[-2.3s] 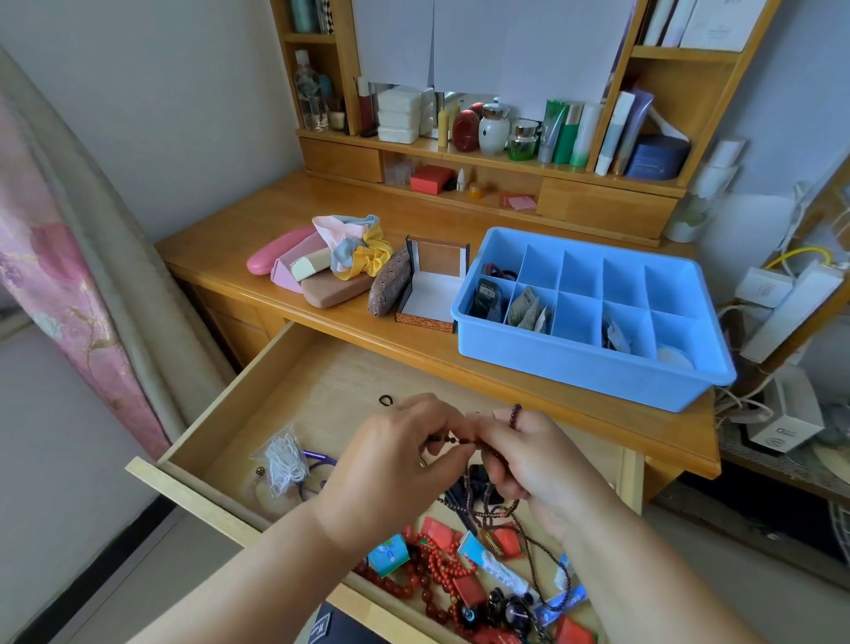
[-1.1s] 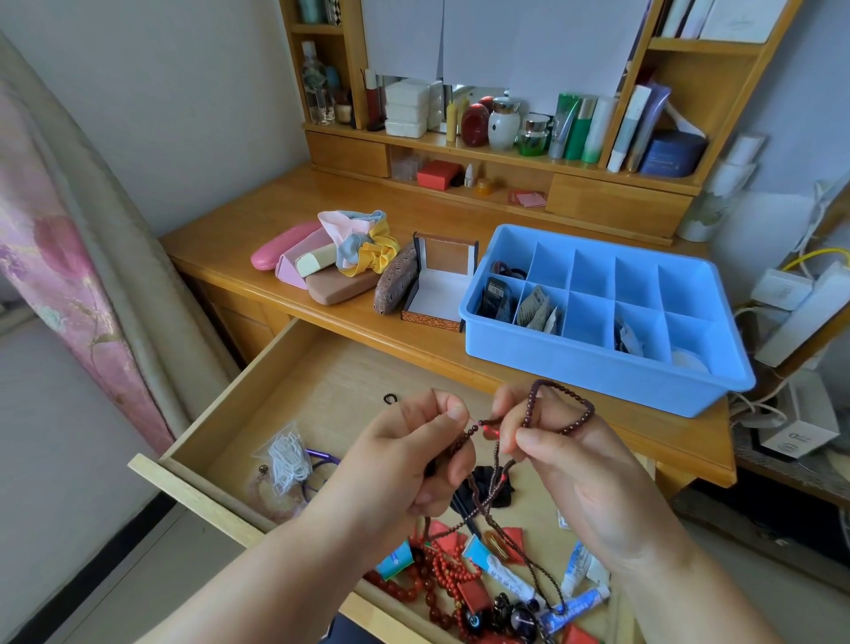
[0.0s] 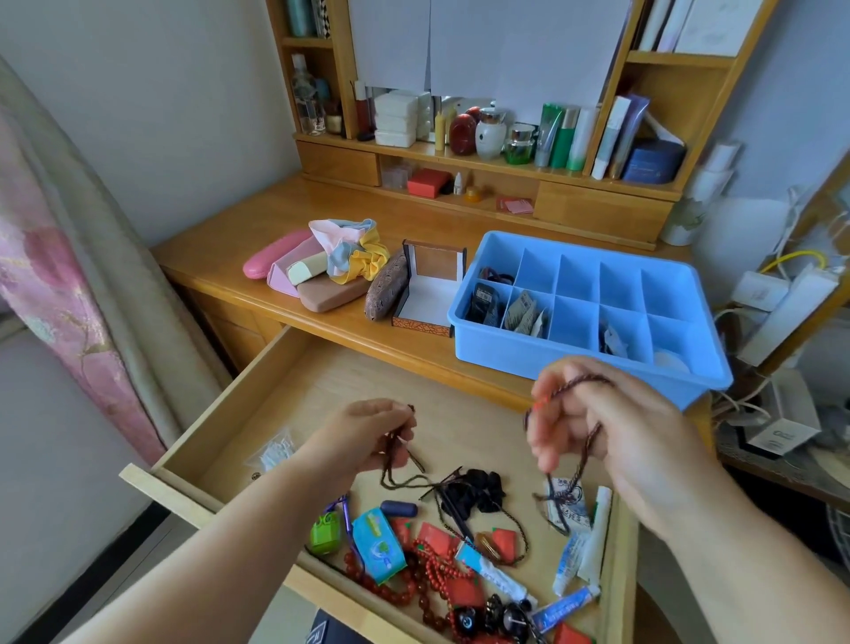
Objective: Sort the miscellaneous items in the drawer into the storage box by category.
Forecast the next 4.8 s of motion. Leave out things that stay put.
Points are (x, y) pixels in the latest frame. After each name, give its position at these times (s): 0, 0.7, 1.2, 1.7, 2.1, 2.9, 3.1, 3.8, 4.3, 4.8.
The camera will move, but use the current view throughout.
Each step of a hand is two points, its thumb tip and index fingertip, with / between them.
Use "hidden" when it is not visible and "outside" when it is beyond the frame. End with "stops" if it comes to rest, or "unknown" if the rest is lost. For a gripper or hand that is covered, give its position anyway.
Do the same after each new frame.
dark red bead strand: (579, 445) (533, 484) (475, 429) (507, 451) (489, 429) (544, 445) (552, 411) (669, 254) (656, 312) (656, 312)
long brown bead strand: (418, 478) (397, 443) (397, 443) (397, 443) (397, 443) (397, 443) (397, 443) (397, 443) (397, 443) (388, 451)
left hand: (407, 415)/(415, 426) (525, 461)/(531, 432) (353, 391)/(352, 397) (512, 395)/(494, 414) (409, 411)/(404, 416) (539, 425)/(538, 388) (494, 414)/(500, 391) (425, 475)/(427, 470) (405, 478)/(410, 472) (414, 485)/(426, 468)
right hand: (559, 375)/(533, 403) (505, 425)/(516, 447) (591, 442)/(597, 461) (521, 419)/(508, 444) (576, 409)/(572, 416) (547, 429)/(522, 416) (600, 406)/(586, 379) (701, 235)/(690, 231) (665, 300)/(648, 305) (498, 511)/(492, 516)

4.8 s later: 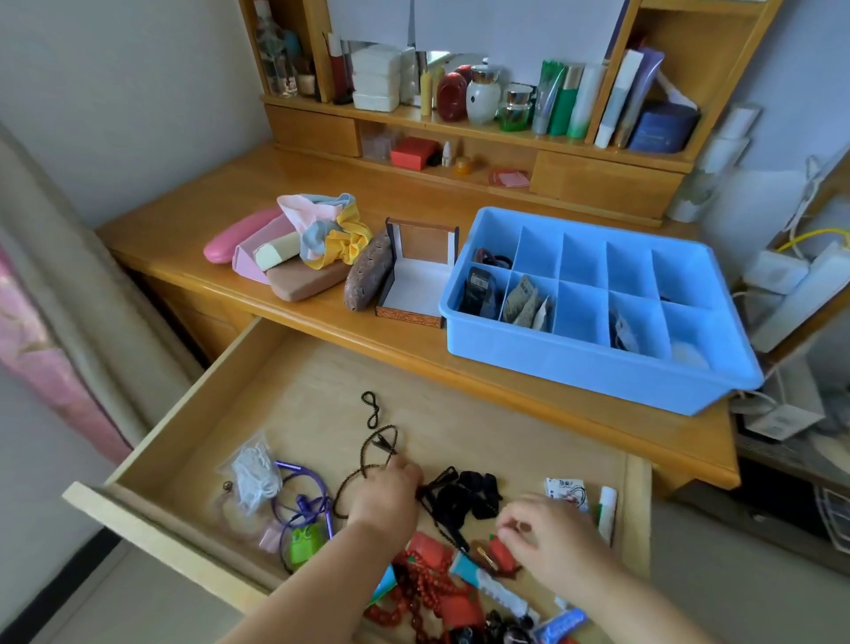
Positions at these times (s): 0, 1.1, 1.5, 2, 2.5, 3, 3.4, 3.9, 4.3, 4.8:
long brown bead strand: (375, 454) (443, 417) (409, 440) (444, 467) (465, 464) (508, 472) (536, 476) (548, 454) (540, 507) (513, 438)
left hand: (404, 490)/(416, 470) (418, 331)/(440, 347) (264, 360)/(274, 352) (387, 411)/(371, 431) (375, 402)/(349, 412) (437, 424)/(417, 453) (455, 405)/(431, 424) (480, 468)/(487, 476) (541, 462)/(555, 440) (479, 434)/(476, 412)
right hand: (497, 523)/(490, 528) (483, 479)/(499, 496) (558, 484)/(575, 509) (542, 416)/(539, 441) (561, 423)/(559, 446) (562, 408)/(544, 412) (542, 420)/(547, 448) (563, 398)/(534, 412) (535, 459)/(515, 458) (550, 450)/(541, 425)

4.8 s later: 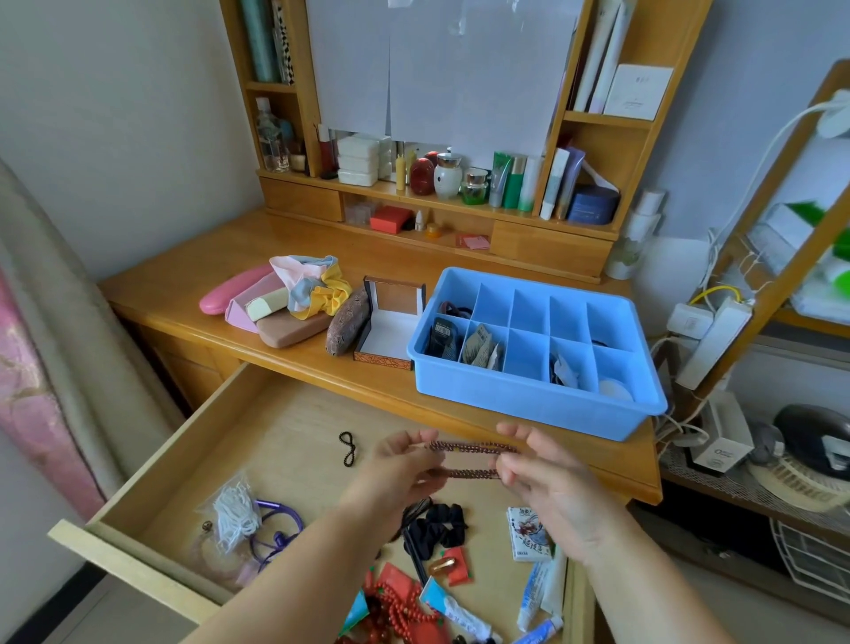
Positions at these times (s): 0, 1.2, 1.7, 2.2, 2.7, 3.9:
long brown bead strand: (467, 459) (604, 330) (603, 336) stops
wide black hair clip: (413, 514) (413, 514) (413, 514) (413, 514) (419, 517) (475, 551)
left hand: (441, 460)/(439, 440) (370, 494)/(377, 510) (376, 499)/(382, 513) (374, 517)/(381, 518) (400, 518)/(397, 516) (415, 506)/(414, 523)
right hand: (495, 466)/(489, 447) (613, 322)/(600, 314) (602, 337)/(603, 351) (486, 494)/(475, 492) (448, 517)/(439, 511) (472, 499)/(459, 503)

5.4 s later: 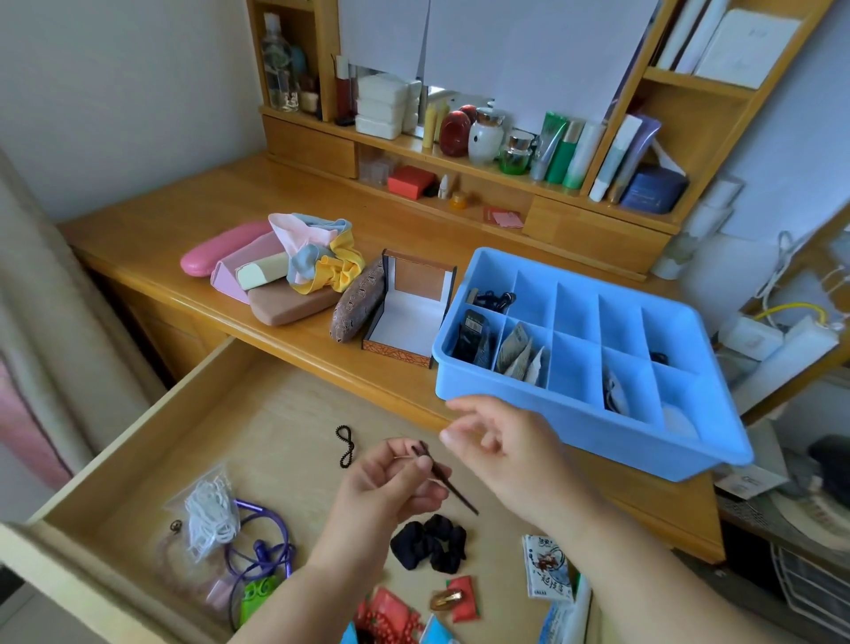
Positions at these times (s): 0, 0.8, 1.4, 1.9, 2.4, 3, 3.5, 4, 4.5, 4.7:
thin black hair clip: (448, 481) (510, 301) hidden hidden hidden hidden hidden hidden hidden hidden
black scrunchie: (429, 543) (429, 543) (440, 543) (489, 371) (487, 296) stops
twisted black hair tie: (345, 446) (345, 446) (345, 446) (345, 446) (345, 446) (437, 475) hidden hidden hidden hidden
amber hair clip: (446, 599) (446, 599) (446, 599) (446, 599) (446, 599) (446, 599) (446, 599) (451, 594) (483, 581) (491, 487)
left hand: (433, 461)/(426, 457) (390, 478)/(399, 482) (412, 544)/(419, 516) (371, 480)/(379, 462) (336, 463)/(339, 446) (422, 466)/(420, 470) (344, 503)/(362, 487) (447, 581)/(450, 564) (473, 612)/(477, 584) (419, 529)/(417, 494)
right hand: (442, 432)/(436, 402) (516, 305)/(499, 282) (448, 446)/(440, 440) (489, 367)/(468, 348) (498, 265)/(484, 263) (423, 472)/(400, 446) (494, 272)/(499, 259) (469, 503)/(460, 503) (468, 593)/(466, 589) (474, 489)/(478, 487)

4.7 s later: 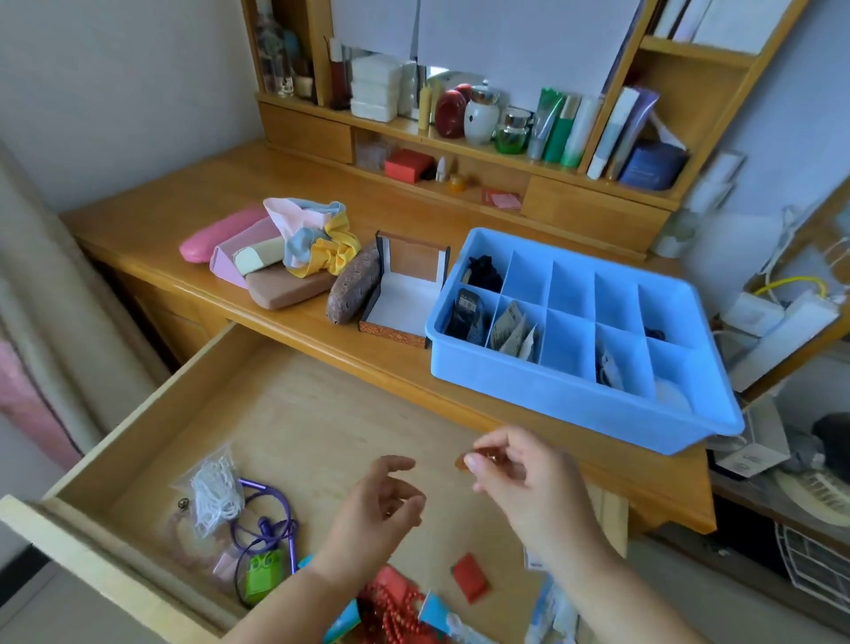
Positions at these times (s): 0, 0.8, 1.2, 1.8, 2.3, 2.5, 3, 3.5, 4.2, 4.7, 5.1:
blue divided storage box: (580, 336) (580, 336) (585, 337) (597, 343) stops
white tube with turquoise end: (452, 621) (452, 621) (452, 621) (452, 621) (477, 610) (464, 612) (481, 593) stops
chunky black bead bracelet: outside outside outside outside outside outside outside (491, 515) (580, 359) stops
large black bead ornament: outside outside outside outside outside outside outside outside outside outside (495, 574)
bright red bead necklace: (394, 619) (394, 619) (394, 619) (394, 619) (394, 619) (394, 619) (394, 619) (394, 619) (394, 619) outside outside
left hand: (416, 502)/(413, 469) (423, 376)/(431, 363) (439, 321)/(445, 336) (433, 581)/(447, 565) (453, 601)/(445, 574) (438, 571)/(443, 565) outside/(476, 628) (486, 542)/(471, 502) (415, 560)/(429, 538) (414, 602)/(431, 603) (413, 628)/(430, 618)
right hand: (465, 460)/(469, 457) (576, 387)/(565, 379) (574, 438)/(577, 411) (540, 598)/(525, 586) (520, 630)/(516, 627) (500, 592)/(496, 556) (489, 600)/(493, 583) (485, 517)/(486, 520) (578, 340)/(577, 324) outside (485, 583)/(480, 575)

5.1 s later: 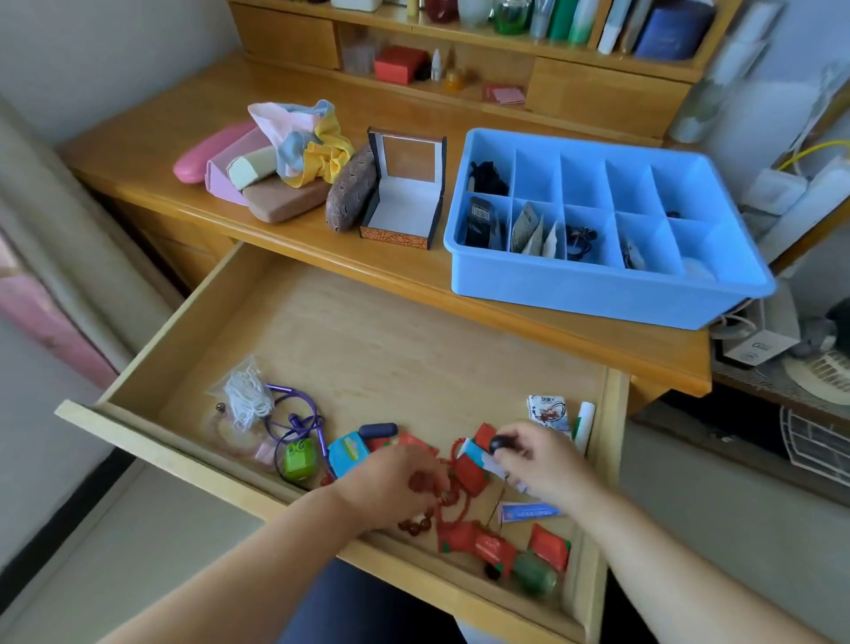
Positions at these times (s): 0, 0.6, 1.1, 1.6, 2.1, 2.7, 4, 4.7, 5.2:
blue divided storage box: (604, 226) (604, 226) (604, 226) (604, 226) (604, 226) (604, 226) (621, 247) (596, 264) (609, 244)
large black bead ornament: (503, 446) (563, 401) (546, 402) (567, 330) (630, 206) hidden hidden hidden hidden
small black bead on cord: (491, 571) (491, 571) (491, 567) (518, 357) (609, 180) (609, 235) hidden hidden hidden
bright red bead necklace: (436, 494) (443, 461) (443, 461) (443, 461) (443, 461) (443, 461) (443, 461) (443, 461) hidden
left hand: (432, 490)/(446, 483) (488, 538)/(506, 541) (485, 543)/(487, 536) (513, 359)/(529, 369) (589, 201)/(628, 188) (580, 230)/(610, 233) (504, 249)/(501, 272) (499, 224)/(503, 237) (574, 271)/(577, 288)
right hand: (494, 454)/(490, 447) (563, 396)/(553, 408) (542, 402)/(532, 397) (572, 338)/(548, 334) (613, 218)/(634, 204) (632, 245)/(614, 240) (662, 305)/(673, 284) (725, 254)/(701, 244) (673, 334)/(708, 286)

